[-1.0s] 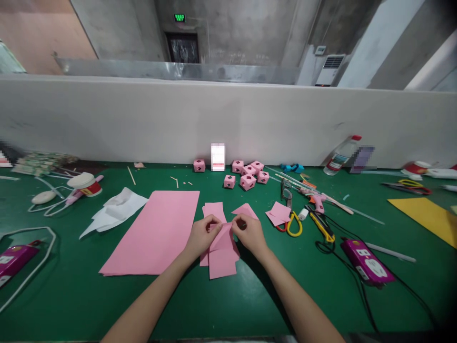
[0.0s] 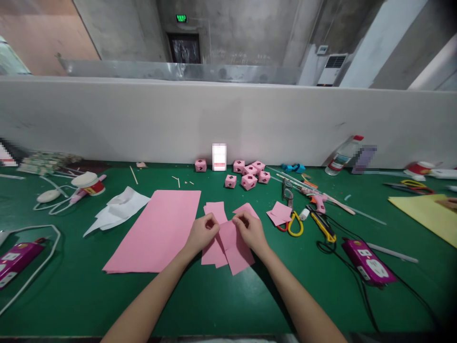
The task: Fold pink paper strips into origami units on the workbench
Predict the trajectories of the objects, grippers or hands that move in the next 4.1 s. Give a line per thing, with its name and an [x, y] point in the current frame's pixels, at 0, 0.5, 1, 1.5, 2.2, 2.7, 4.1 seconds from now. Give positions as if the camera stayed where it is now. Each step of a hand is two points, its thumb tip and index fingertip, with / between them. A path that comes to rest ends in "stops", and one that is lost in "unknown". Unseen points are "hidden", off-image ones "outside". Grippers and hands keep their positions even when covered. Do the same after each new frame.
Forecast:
pink paper strip: [236, 251] [228, 249] [221, 255] [225, 249] [237, 249] [228, 245] [210, 254]
pink paper square folded into a triangle: hidden hidden hidden hidden [229, 232] [234, 222] [227, 227]
left hand: [216, 226]/[216, 229] [222, 220]/[221, 225] [224, 223]/[224, 230] [222, 220]/[221, 226] [217, 225]/[217, 228] [218, 224]/[224, 214] [207, 226]/[211, 218]
right hand: [235, 218]/[233, 221] [233, 219]/[232, 221] [231, 227]/[229, 229] [233, 220]/[234, 216] [236, 217]/[235, 213] [239, 212]/[240, 211] [239, 220]/[239, 217]

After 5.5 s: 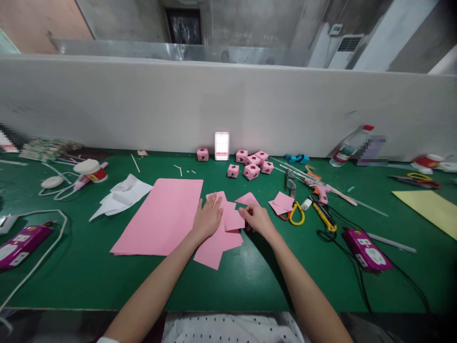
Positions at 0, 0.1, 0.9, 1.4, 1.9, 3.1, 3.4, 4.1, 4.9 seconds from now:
pink paper square folded into a triangle: [233, 218] [234, 218] [237, 205] [233, 211] [235, 212] [268, 190] [268, 190] [248, 199] [248, 202]
left hand: [221, 209]/[222, 197] [221, 209]/[221, 197] [227, 208]/[229, 205] [227, 207]/[232, 210] [229, 211]/[229, 210] [237, 209]/[240, 202] [244, 204]/[248, 192] [236, 205]/[240, 189] [238, 205]/[244, 195]
right hand: [240, 210]/[244, 218] [238, 213]/[245, 220] [242, 204]/[244, 205] [239, 210]/[237, 206] [241, 206]/[234, 200] [273, 192]/[275, 192] [272, 193]/[272, 191] [258, 200]/[254, 195] [243, 208]/[245, 195]

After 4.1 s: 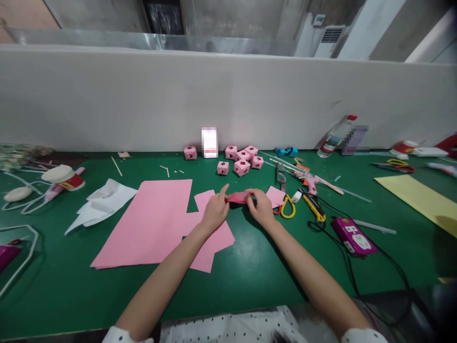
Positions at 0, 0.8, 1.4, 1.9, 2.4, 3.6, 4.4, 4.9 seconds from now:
pink paper strip: [205, 251] [205, 251] [205, 246] [210, 237] [210, 230] hidden [225, 227] [223, 235]
left hand: [228, 203]/[231, 186] [230, 202]/[236, 192] [211, 229]/[220, 202] [213, 219]/[218, 196] [207, 202]/[212, 185] [215, 205]/[212, 189] [222, 206]/[220, 212] [221, 206]/[223, 212]
right hand: [250, 196]/[245, 192] [235, 206]/[237, 192] [249, 203]/[238, 193] [229, 212]/[221, 206] [227, 210]/[223, 206] unknown

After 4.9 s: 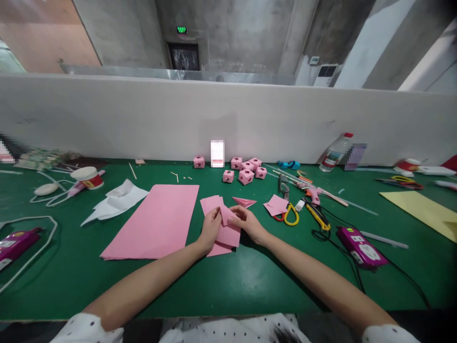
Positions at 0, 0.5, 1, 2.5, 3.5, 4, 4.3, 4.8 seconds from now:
pink paper strip: [228, 227] [235, 227] [231, 229] [232, 228] [234, 234] stops
left hand: [226, 209]/[227, 216] [231, 212]/[235, 219] [235, 214]/[236, 223] [233, 216]/[230, 225] [235, 220]/[234, 227] stops
right hand: [230, 219]/[229, 212] [234, 212]/[228, 214] [236, 211]/[227, 209] [236, 208]/[237, 217] [239, 209]/[235, 207] [239, 206]/[239, 207] stops

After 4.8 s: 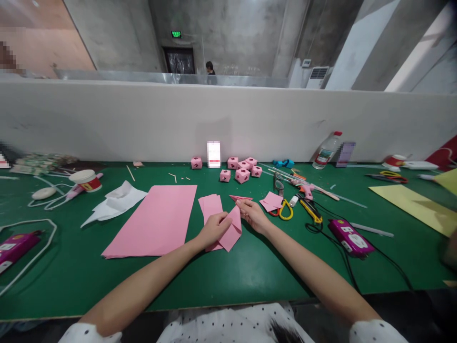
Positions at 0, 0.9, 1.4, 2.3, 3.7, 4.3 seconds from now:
pink paper strip: [231, 231] [231, 231] [226, 225] [221, 225] stops
left hand: [232, 219]/[230, 226] [232, 219]/[229, 227] [228, 215]/[231, 207] [225, 212]/[228, 209] [224, 211]/[226, 208] [225, 209]/[225, 203]
right hand: [238, 201]/[238, 204] [237, 202]/[236, 205] [238, 202]/[238, 204] [235, 208]/[234, 206] [229, 213]/[228, 214] [232, 213]/[228, 211]

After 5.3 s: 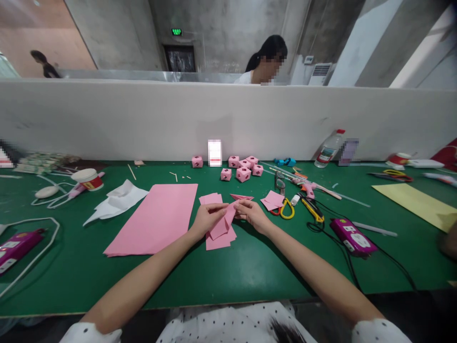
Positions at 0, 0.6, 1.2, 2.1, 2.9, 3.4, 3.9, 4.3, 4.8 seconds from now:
right hand: [236, 206]/[234, 206] [238, 207]/[237, 205] [238, 206]/[238, 208] [235, 203]/[238, 207] [237, 206]/[237, 209] [234, 207]/[236, 211] [234, 209]/[234, 212] [231, 210]/[231, 216] [228, 214]/[228, 217]

